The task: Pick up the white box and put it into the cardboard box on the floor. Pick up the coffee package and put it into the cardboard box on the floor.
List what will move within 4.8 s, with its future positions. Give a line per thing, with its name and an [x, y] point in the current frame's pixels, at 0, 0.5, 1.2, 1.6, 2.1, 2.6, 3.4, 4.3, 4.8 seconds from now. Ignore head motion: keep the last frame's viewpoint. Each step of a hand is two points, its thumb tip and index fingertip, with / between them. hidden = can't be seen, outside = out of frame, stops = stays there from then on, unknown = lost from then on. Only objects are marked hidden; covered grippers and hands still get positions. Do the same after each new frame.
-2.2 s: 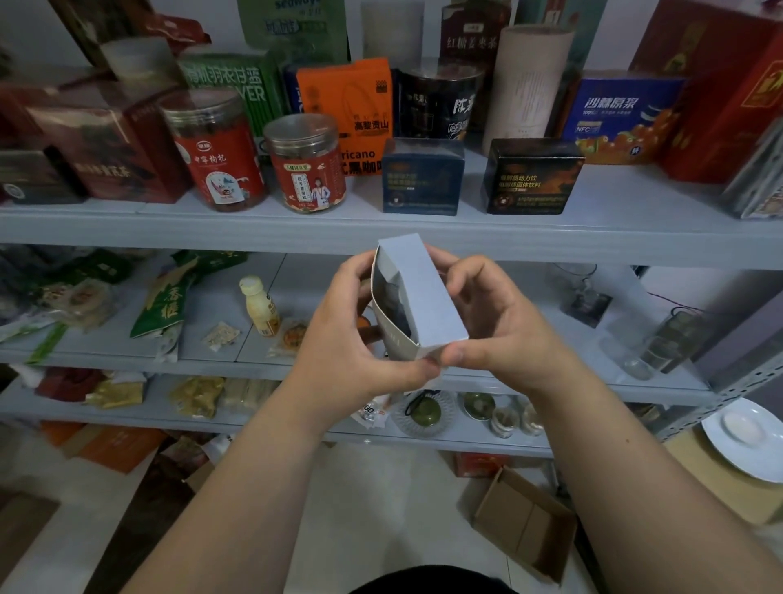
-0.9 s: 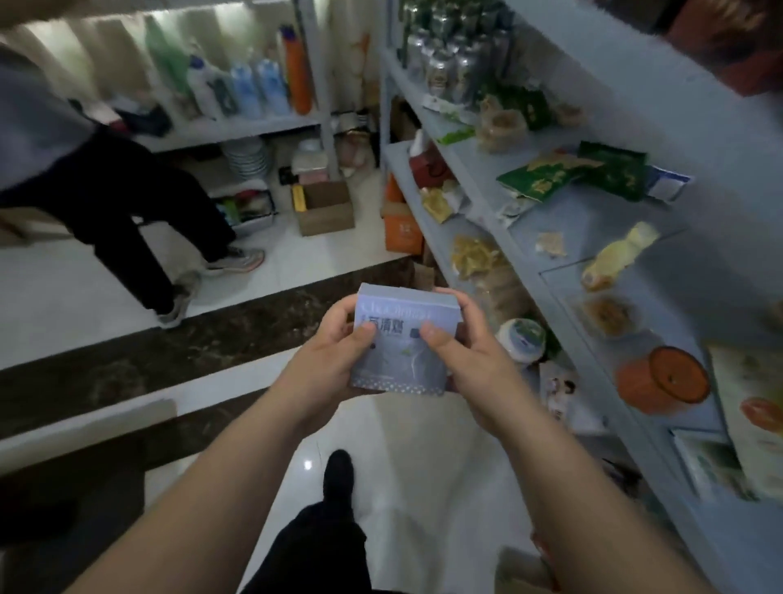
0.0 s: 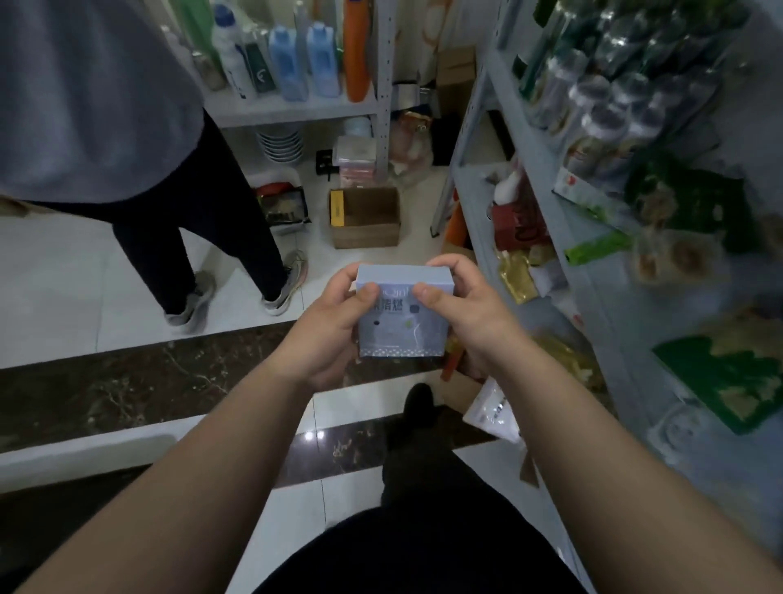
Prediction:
small white box: [403, 311] [372, 150] [363, 122] [366, 165] [357, 204] [358, 211] [356, 205] stops
left hand: [378, 281]/[386, 274] [346, 136]/[354, 133] [355, 109]/[357, 106] [359, 156]/[361, 154] [346, 214]/[330, 207] [346, 221]/[330, 210] [345, 203]/[328, 193] [387, 69]/[403, 35] [493, 277]/[576, 228]
right hand: [410, 287]/[425, 273] [375, 124]/[377, 122] [367, 136]/[365, 123] [370, 161]/[371, 170] [357, 200]/[365, 205] [350, 207]/[360, 211] [355, 205]/[365, 200] [382, 79]/[414, 72] [501, 348]/[597, 335]

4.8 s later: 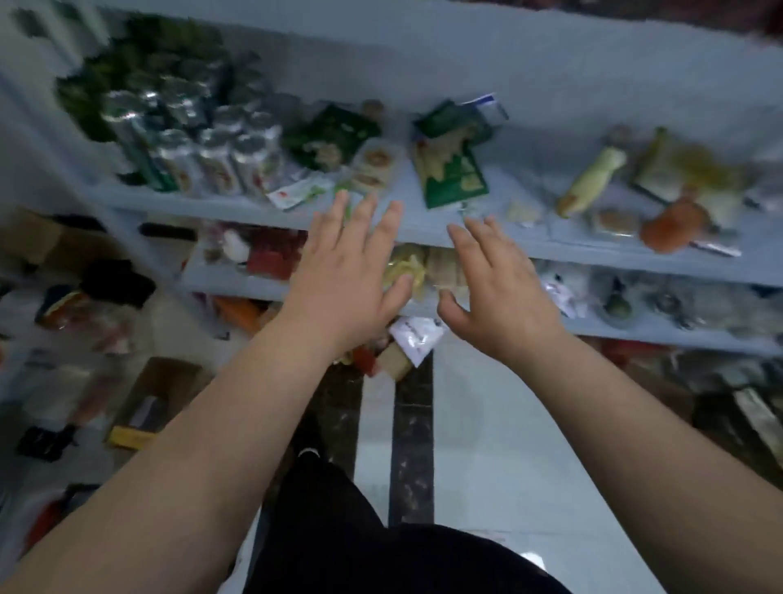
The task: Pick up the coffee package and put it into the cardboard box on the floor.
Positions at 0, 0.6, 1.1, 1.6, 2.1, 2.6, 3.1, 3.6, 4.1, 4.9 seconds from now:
left hand: [410, 271]/[388, 205] outside outside outside outside outside outside outside outside outside
right hand: [444, 292]/[460, 228] outside outside outside outside outside outside outside outside outside

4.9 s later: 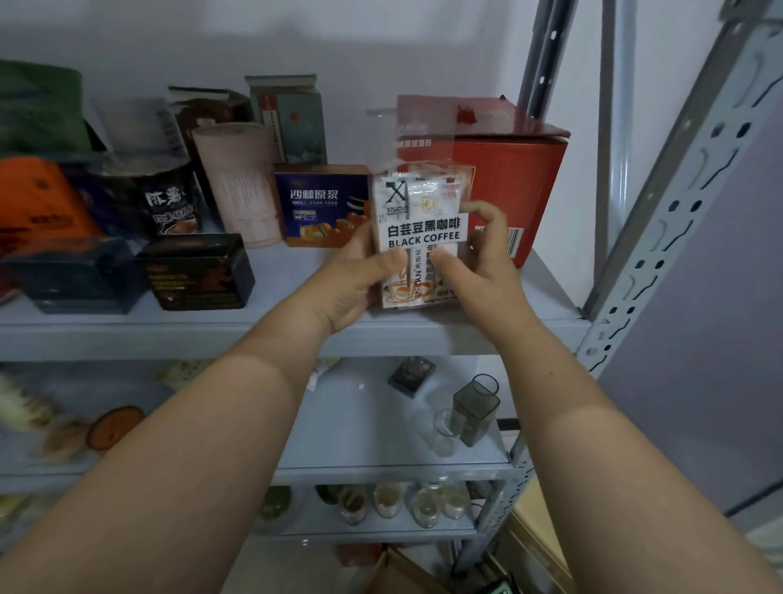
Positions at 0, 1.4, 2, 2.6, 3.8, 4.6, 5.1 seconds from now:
clear black coffee package: [420, 236] outside outside outside outside outside outside
left hand: [424, 254]/[409, 222] outside unknown
right hand: [432, 252]/[455, 210] outside outside outside outside outside outside

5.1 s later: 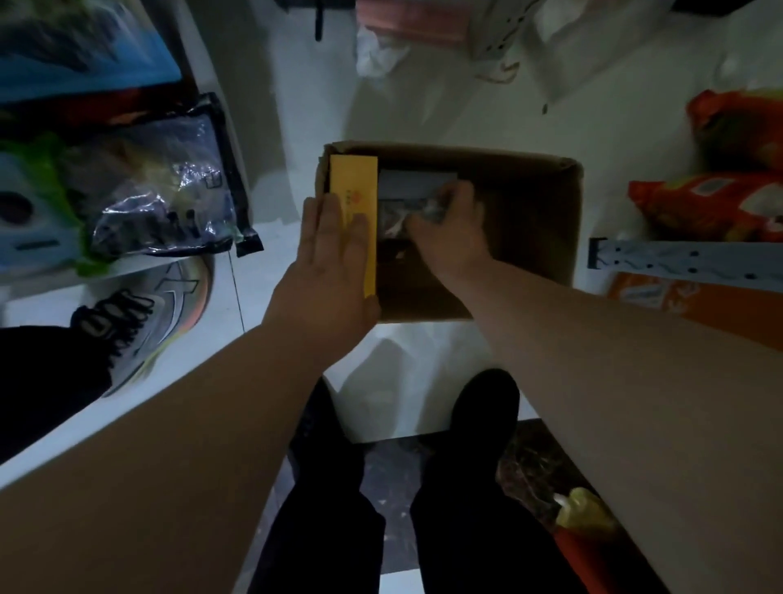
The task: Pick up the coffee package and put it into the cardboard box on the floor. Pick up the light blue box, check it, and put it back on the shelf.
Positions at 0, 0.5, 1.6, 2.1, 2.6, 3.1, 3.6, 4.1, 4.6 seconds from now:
left hand: [372, 296]/[352, 214] [352, 295]/[352, 213] unknown
right hand: [408, 220]/[438, 194] [415, 206]/[465, 170] unknown

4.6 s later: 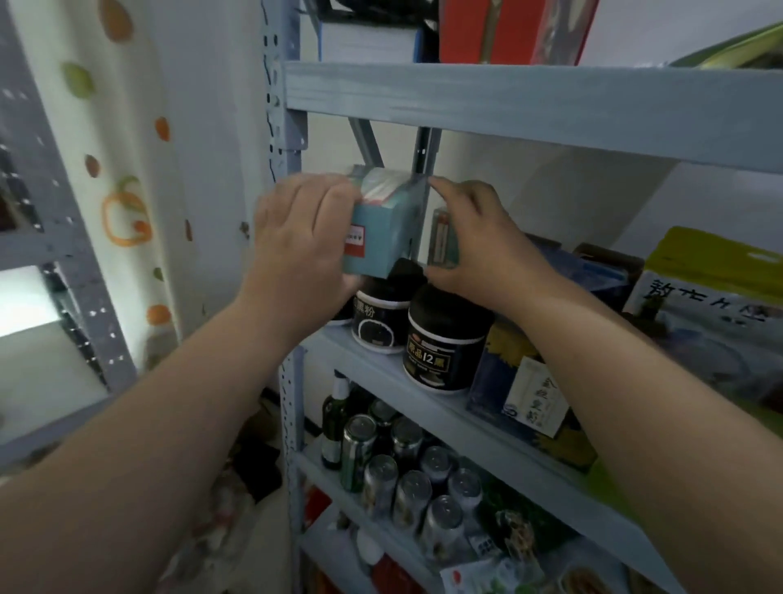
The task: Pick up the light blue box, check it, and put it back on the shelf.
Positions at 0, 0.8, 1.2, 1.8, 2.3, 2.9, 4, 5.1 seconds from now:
light blue box with red label: [380, 220] [188, 435] [156, 434] [214, 451] [237, 444] [265, 401] [409, 204] [416, 226]
left hand: [368, 251]/[345, 198] [128, 480]/[131, 456] [99, 480]/[129, 463] [150, 498]/[170, 476] [143, 488]/[182, 461] [216, 480]/[217, 409] [354, 322]/[370, 273] [377, 227]/[390, 191]
right hand: [423, 272]/[428, 184] [237, 457]/[225, 435] [142, 485]/[179, 459] [207, 491]/[220, 463] [153, 522]/[229, 463] [211, 421]/[271, 310] [405, 242]/[407, 165] [401, 221]/[418, 199]

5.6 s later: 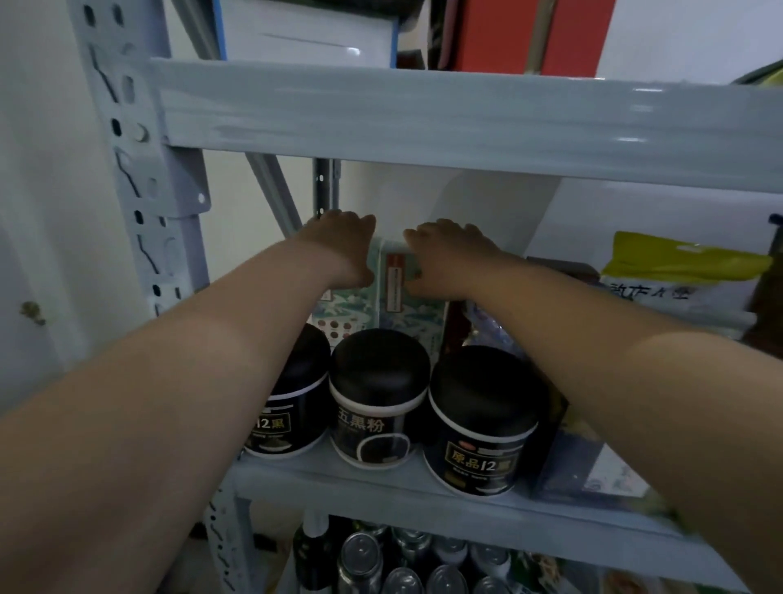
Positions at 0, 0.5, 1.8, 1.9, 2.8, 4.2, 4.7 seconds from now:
light blue box with red label: [411, 303] [421, 303] hidden outside outside outside outside
left hand: [369, 276]/[364, 226] [420, 292]/[412, 247] unknown
right hand: [402, 282]/[408, 241] [450, 301]/[452, 264] outside/[547, 474] outside/[537, 575] outside outside outside

